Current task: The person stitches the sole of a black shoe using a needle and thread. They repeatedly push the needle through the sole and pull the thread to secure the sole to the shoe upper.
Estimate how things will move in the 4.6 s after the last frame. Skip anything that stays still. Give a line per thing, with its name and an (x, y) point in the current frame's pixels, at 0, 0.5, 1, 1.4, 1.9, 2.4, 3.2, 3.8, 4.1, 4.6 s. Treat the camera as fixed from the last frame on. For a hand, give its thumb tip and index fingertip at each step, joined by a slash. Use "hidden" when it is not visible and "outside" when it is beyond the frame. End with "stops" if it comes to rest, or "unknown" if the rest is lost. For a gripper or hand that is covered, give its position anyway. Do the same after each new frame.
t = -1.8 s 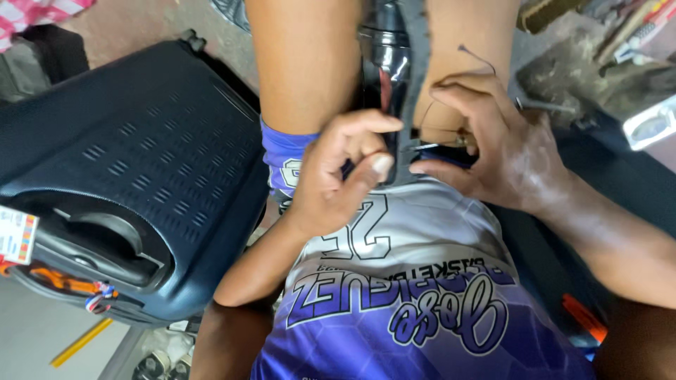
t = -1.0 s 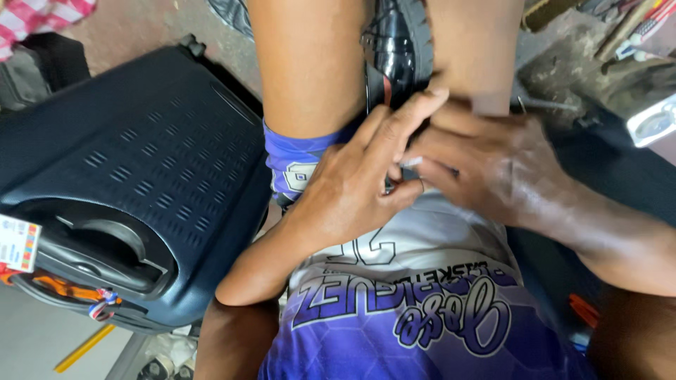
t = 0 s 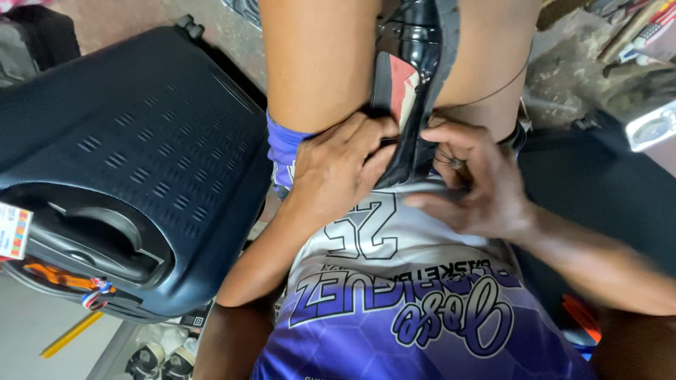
stitching needle awl: (448, 160) (450, 155) (443, 146) (448, 144) hidden hidden (483, 97) (427, 133) (427, 127) hidden
black thread: (486, 97) (497, 103) (495, 93) (502, 97) (455, 107) (453, 105) (450, 101) (438, 114) (437, 111) hidden
left hand: (392, 150)/(388, 134) (260, 119)/(241, 154) (396, 148)/(379, 137) (383, 127)/(365, 142) (388, 138)/(395, 121) (402, 146)/(358, 151) (400, 136)/(396, 116) (393, 135)/(406, 103) (400, 133)/(404, 105) (401, 131)/(406, 100)
right hand: (408, 200)/(435, 135) (401, 170)/(439, 121) (431, 187)/(450, 111) (418, 161)/(454, 112) (484, 122)/(486, 133) (434, 144)/(446, 156) (510, 101)/(485, 94) (458, 147)/(434, 124) (462, 138)/(434, 120) (457, 137)/(440, 123)

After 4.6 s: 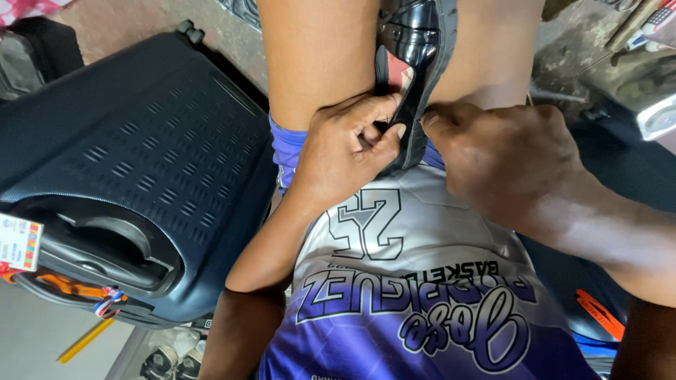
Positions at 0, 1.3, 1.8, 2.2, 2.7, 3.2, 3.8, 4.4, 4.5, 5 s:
black shoe: (415, 79) (422, 79) (430, 88) (424, 83) (425, 82) (419, 81) (415, 82) (414, 64) (419, 61) (404, 78)
stitching needle awl: hidden (430, 131) (469, 127) (445, 131) (441, 127) (432, 124) (525, 113) (500, 135) (485, 139) (462, 145)
black thread: hidden hidden hidden hidden hidden hidden (472, 124) (469, 125) (466, 124) (387, 127)
left hand: (399, 131)/(403, 99) (373, 144)/(360, 130) (387, 163)/(374, 117) (352, 137)/(359, 151) (406, 132)/(407, 116) (404, 131)/(402, 123) (387, 132)/(391, 115) (454, 144)/(454, 129) (438, 140)/(439, 130) (370, 133)/(376, 103)
right hand: (456, 136)/(438, 122) (442, 126)/(444, 119) (461, 139)/(462, 126) (454, 138)/(459, 122) (455, 125)/(461, 127) (433, 135)/(458, 135) (509, 113)/(554, 114) (484, 145)/(532, 133) (462, 158)/(502, 131) (457, 153)/(464, 141)

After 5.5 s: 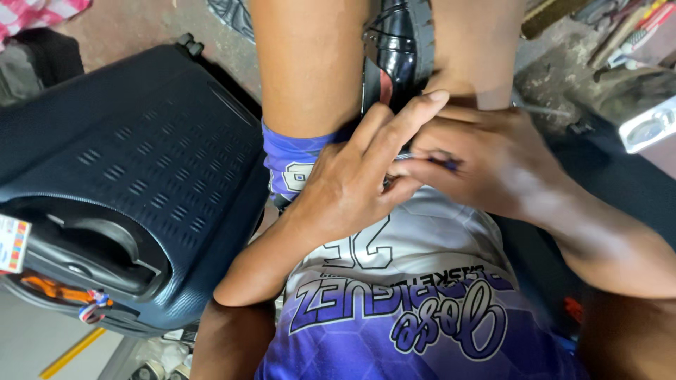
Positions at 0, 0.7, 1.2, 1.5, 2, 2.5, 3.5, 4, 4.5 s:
black shoe: (398, 74) (394, 72) (394, 85) (395, 87) (402, 88) (398, 84) (411, 78) (397, 82) (392, 86)
stitching needle awl: (420, 157) (426, 154) (430, 152) (429, 143) (431, 147) (429, 128) (451, 100) (464, 83) (416, 122)
black thread: (411, 118) (470, 98) (472, 98) (475, 101) (482, 97) (485, 94) (449, 87) (432, 83) (423, 100)
left hand: (417, 175)/(434, 92) (414, 173)/(407, 97) (375, 145)/(362, 141) (293, 134)/(273, 168) (382, 143)/(371, 122) (342, 113)/(331, 142) (393, 141)/(369, 141) (386, 129)/(387, 104) (383, 127)/(392, 110)
right hand: (406, 166)/(423, 154) (441, 153)/(435, 124) (384, 175)/(412, 114) (380, 162)/(411, 105) (410, 183)/(434, 99) (386, 163)/(428, 115) (422, 123)/(439, 143) (474, 104)/(463, 88) (450, 135)/(430, 113)

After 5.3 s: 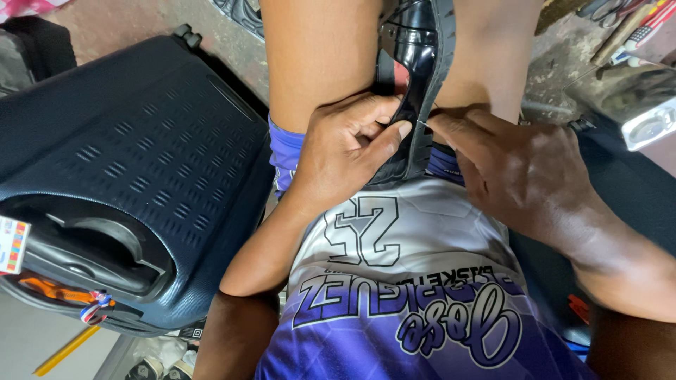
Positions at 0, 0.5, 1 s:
left hand: (406, 128)/(409, 106) (408, 122)/(405, 105) (398, 146)/(407, 109)
right hand: (463, 143)/(435, 117) (457, 141)/(450, 122) (444, 136)/(444, 129)

